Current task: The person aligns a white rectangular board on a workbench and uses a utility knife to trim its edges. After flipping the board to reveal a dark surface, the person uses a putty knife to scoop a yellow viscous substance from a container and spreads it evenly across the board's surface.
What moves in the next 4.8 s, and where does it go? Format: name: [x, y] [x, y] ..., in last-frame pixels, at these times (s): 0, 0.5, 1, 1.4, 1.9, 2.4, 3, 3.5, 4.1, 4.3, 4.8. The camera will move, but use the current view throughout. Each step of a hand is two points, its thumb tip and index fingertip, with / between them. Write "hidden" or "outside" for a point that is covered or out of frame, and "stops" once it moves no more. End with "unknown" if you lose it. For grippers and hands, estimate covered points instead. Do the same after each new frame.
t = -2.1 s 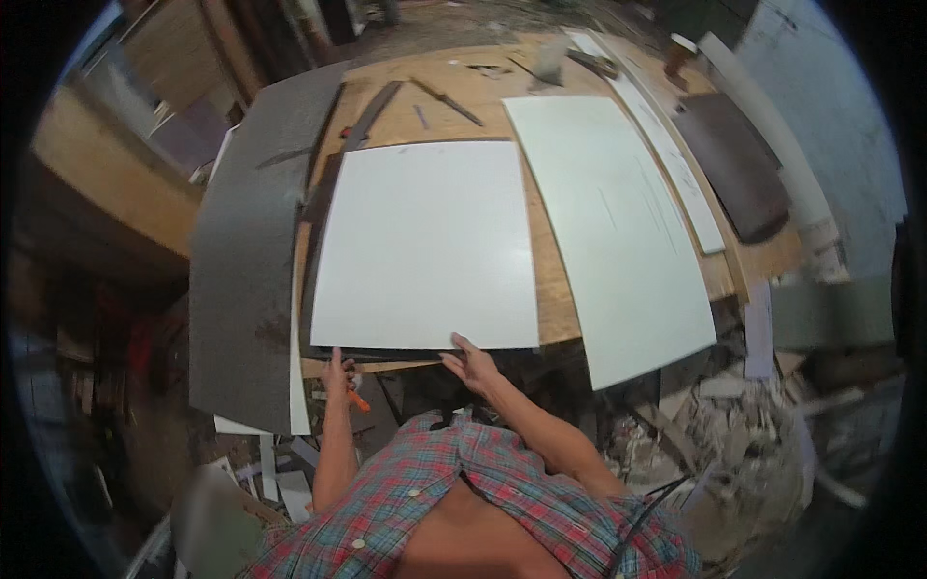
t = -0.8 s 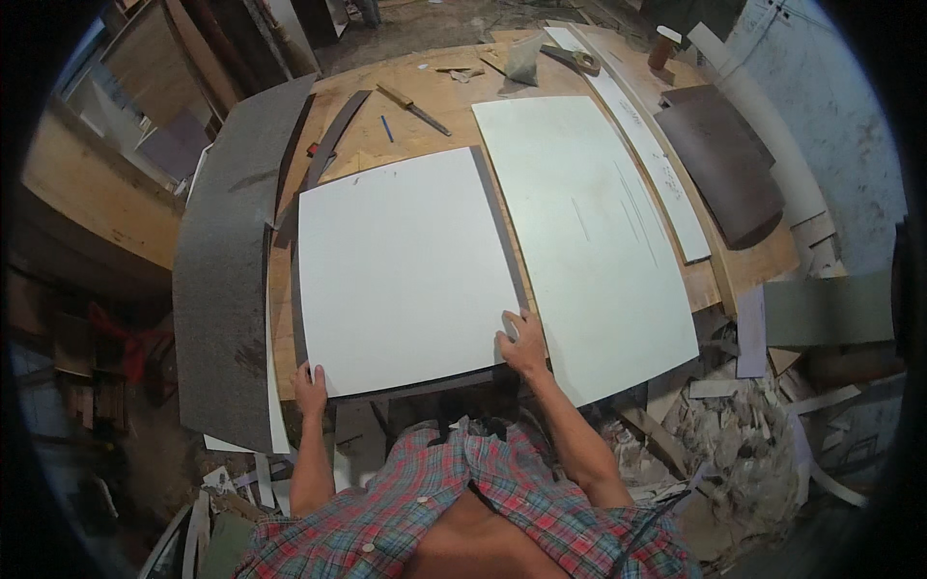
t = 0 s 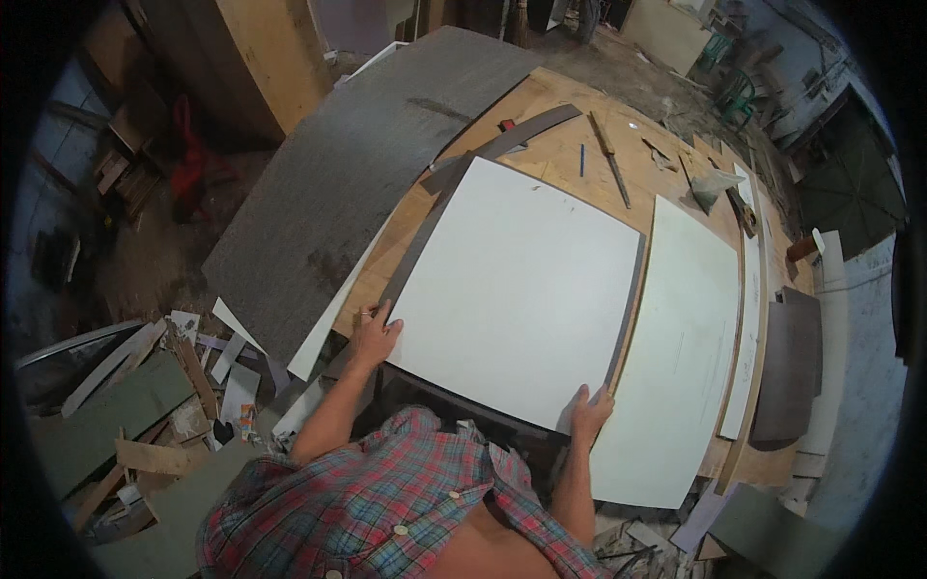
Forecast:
white rectangular board: [519, 289] [510, 282] [514, 293] [514, 291] [518, 303] [553, 323] [560, 328] [530, 291] [523, 283] [526, 280] [523, 275]
left hand: [399, 324]/[387, 303] [390, 318]/[382, 302] [383, 309]/[375, 293] [379, 305]/[373, 293] [392, 330]/[390, 328] [492, 422]/[482, 421] [425, 261]/[412, 257] [377, 287]/[369, 281] [387, 301]/[375, 295] [384, 299]/[373, 298] [383, 295]/[370, 299]
right hand: [583, 390]/[604, 387] [577, 385]/[597, 382] [573, 386]/[590, 377] [577, 387]/[588, 377] [602, 382]/[607, 383] [659, 318]/[666, 316] [595, 427]/[617, 426] [599, 360]/[619, 351] [613, 348]/[625, 334] [612, 336]/[622, 326] [614, 331]/[620, 326]

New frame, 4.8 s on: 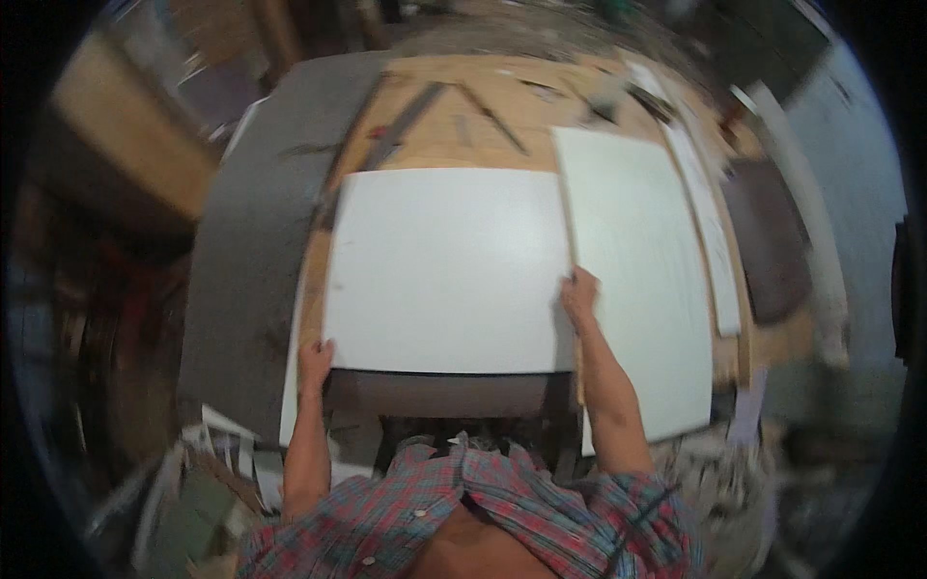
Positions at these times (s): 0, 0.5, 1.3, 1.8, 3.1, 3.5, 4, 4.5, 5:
orange utility knife: hidden hidden hidden hidden hidden hidden [339, 306] [332, 335] [326, 366]
left hand: [332, 342]/[323, 350] [343, 352]/[335, 349] [321, 297]/[317, 303] [304, 295]/[304, 301] [314, 312]/[312, 313] [342, 303]/[334, 292] [342, 310]/[339, 289] [327, 327]/[329, 309] [337, 381]/[325, 365]
right hand: [565, 281]/[571, 274] [575, 280]/[585, 270] [553, 298]/[571, 282] [549, 314]/[553, 292] [563, 314]/[560, 296] [595, 314]/[599, 296] [617, 300]/[620, 282] [622, 295]/[627, 280] [628, 286]/[636, 270]

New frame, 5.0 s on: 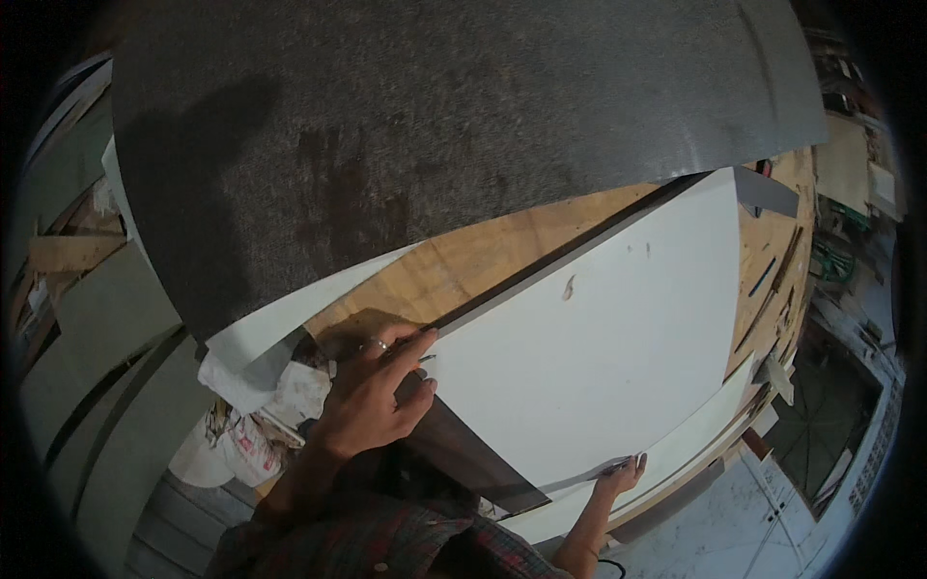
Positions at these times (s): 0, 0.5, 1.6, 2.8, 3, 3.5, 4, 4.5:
white rectangular board: [608, 347] [594, 330] [590, 349] [617, 311] [612, 311] [605, 304] stops
orange utility knife: [429, 333] [379, 366] [350, 336] hidden hidden hidden [442, 436] [506, 411]
left hand: [432, 385]/[431, 333] [403, 366]/[406, 331] [374, 331]/[379, 309] [404, 208]/[378, 203] [388, 199]/[362, 198] [391, 206]/[376, 177] [462, 406]/[468, 392] [504, 322]/[521, 290]
right hand: [631, 458]/[643, 451] [619, 458]/[632, 452] [603, 459]/[619, 452] [553, 453]/[562, 448] [552, 455]/[559, 448] [554, 453]/[561, 446] [469, 465]/[492, 445] [504, 430]/[509, 408]

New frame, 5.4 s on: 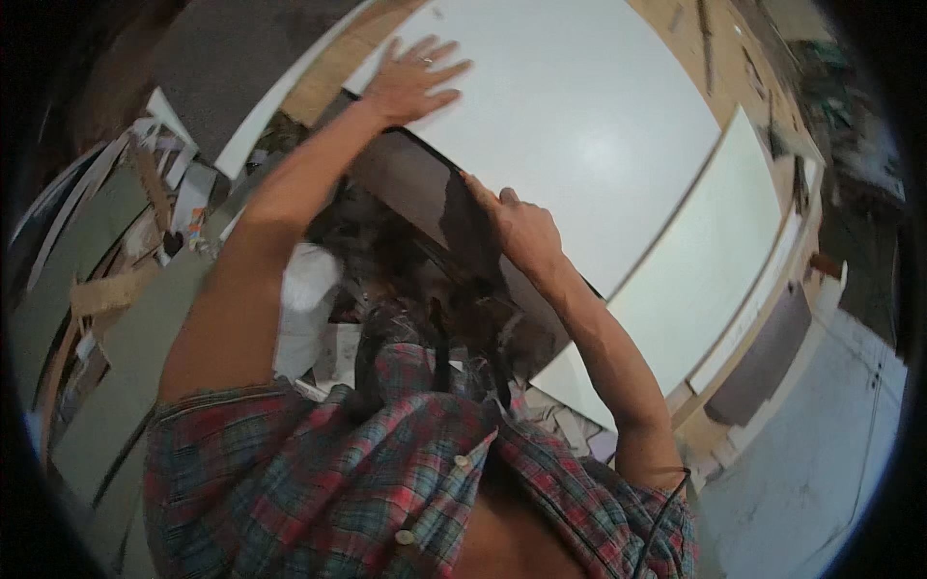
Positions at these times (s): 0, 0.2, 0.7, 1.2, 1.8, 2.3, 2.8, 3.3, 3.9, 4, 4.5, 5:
white rectangular board: [556, 116] [556, 116] [556, 116] [556, 116] [556, 116] [556, 116] [556, 116] [556, 116] [555, 100] stops
orange utility knife: [472, 184] [551, 256] [597, 305] [662, 287] [643, 316] [654, 304] [658, 310] [651, 268] [623, 276] [620, 276] [613, 277] [605, 276]
left hand: [452, 94]/[465, 62] [444, 92]/[457, 60] [437, 88]/[445, 57] [539, 129]/[558, 91] [519, 159]/[515, 118] [531, 169]/[524, 117] [545, 148]/[560, 108] [467, 82]/[460, 48] [358, 79]/[348, 71] [357, 78]/[348, 71] [342, 80]/[337, 73] [336, 86]/[327, 77]
right hand: [500, 215]/[469, 172] [567, 280]/[546, 240] [608, 324]/[600, 291] [661, 292]/[661, 285] [642, 313]/[640, 324] [650, 304]/[659, 317] [649, 305]/[652, 309] [641, 276]/[632, 280] [609, 283]/[606, 287] [607, 284]/[605, 286] [604, 284]/[602, 285] [598, 284]/[595, 288]

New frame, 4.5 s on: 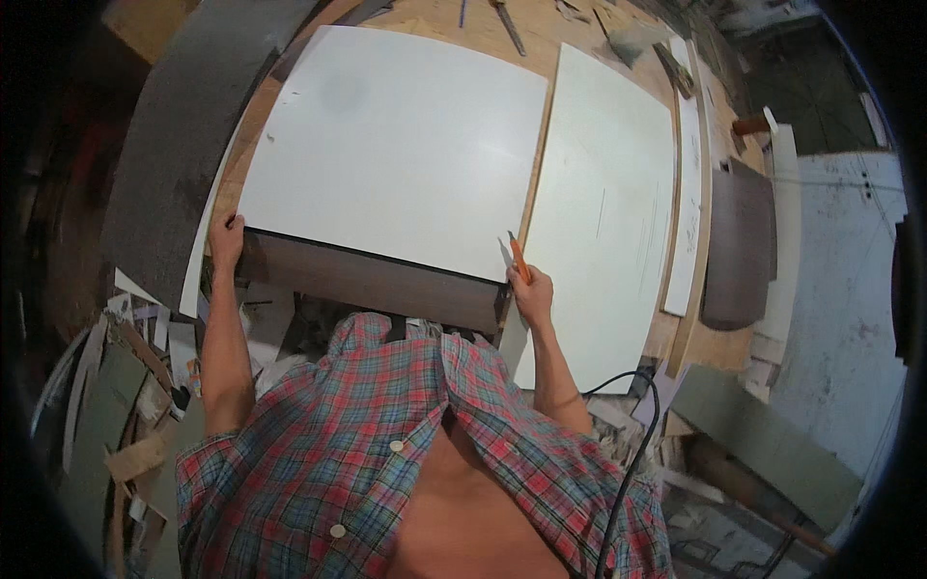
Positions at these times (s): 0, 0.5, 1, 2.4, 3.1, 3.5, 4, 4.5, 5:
white rectangular board: [397, 145] [399, 142] [397, 151] [393, 162] [419, 142] [411, 142] [393, 137] [374, 153] [374, 153]
orange utility knife: [519, 259] [511, 262] [509, 282] [505, 299] [500, 257] [514, 251] [523, 247] [406, 237] [268, 227]
left hand: [238, 215]/[233, 210] [236, 221]/[229, 217] [238, 221]/[225, 226] [228, 244]/[217, 253] [233, 196]/[209, 205] [245, 196]/[227, 201] [251, 198]/[235, 203] [258, 170]/[256, 155] [297, 173]/[301, 148]
right hand: [512, 269]/[515, 271] [506, 272]/[510, 277] [502, 284]/[509, 291] [498, 297]/[503, 301] [501, 262]/[496, 258] [509, 258]/[509, 264] [515, 255]/[516, 269] [428, 252]/[412, 228] [295, 238]/[262, 225]

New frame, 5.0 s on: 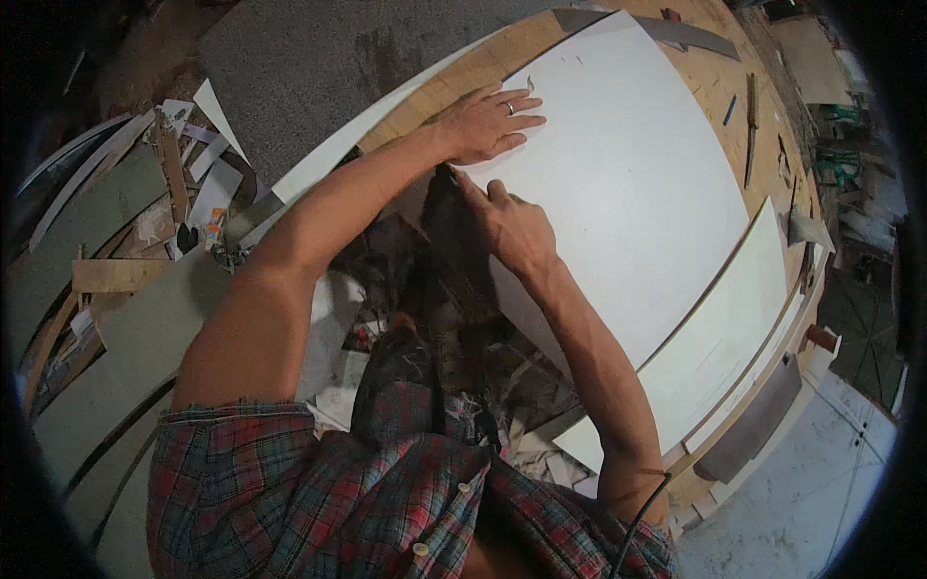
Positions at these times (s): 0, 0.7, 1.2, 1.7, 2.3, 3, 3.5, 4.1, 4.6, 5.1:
orange utility knife: [462, 179] [552, 290] [614, 381] [625, 384] [468, 193] [584, 376] [611, 390] [444, 202] [441, 184] [607, 373]
left hand: [521, 141]/[541, 119] [497, 154]/[529, 142] [448, 124]/[483, 115] [492, 151]/[524, 131] [534, 162]/[546, 141] [436, 132]/[468, 118] [466, 156]/[484, 135] [434, 199]/[430, 201] [502, 145]/[530, 125] [495, 147]/[526, 129]
right hand: [485, 214]/[458, 174] [571, 321]/[558, 280] [621, 404]/[616, 372] [626, 394]/[617, 374] [485, 220]/[467, 178] [595, 404]/[580, 370] [620, 401]/[609, 372] [467, 230]/[448, 189] [474, 221]/[440, 176] [619, 397]/[606, 363]

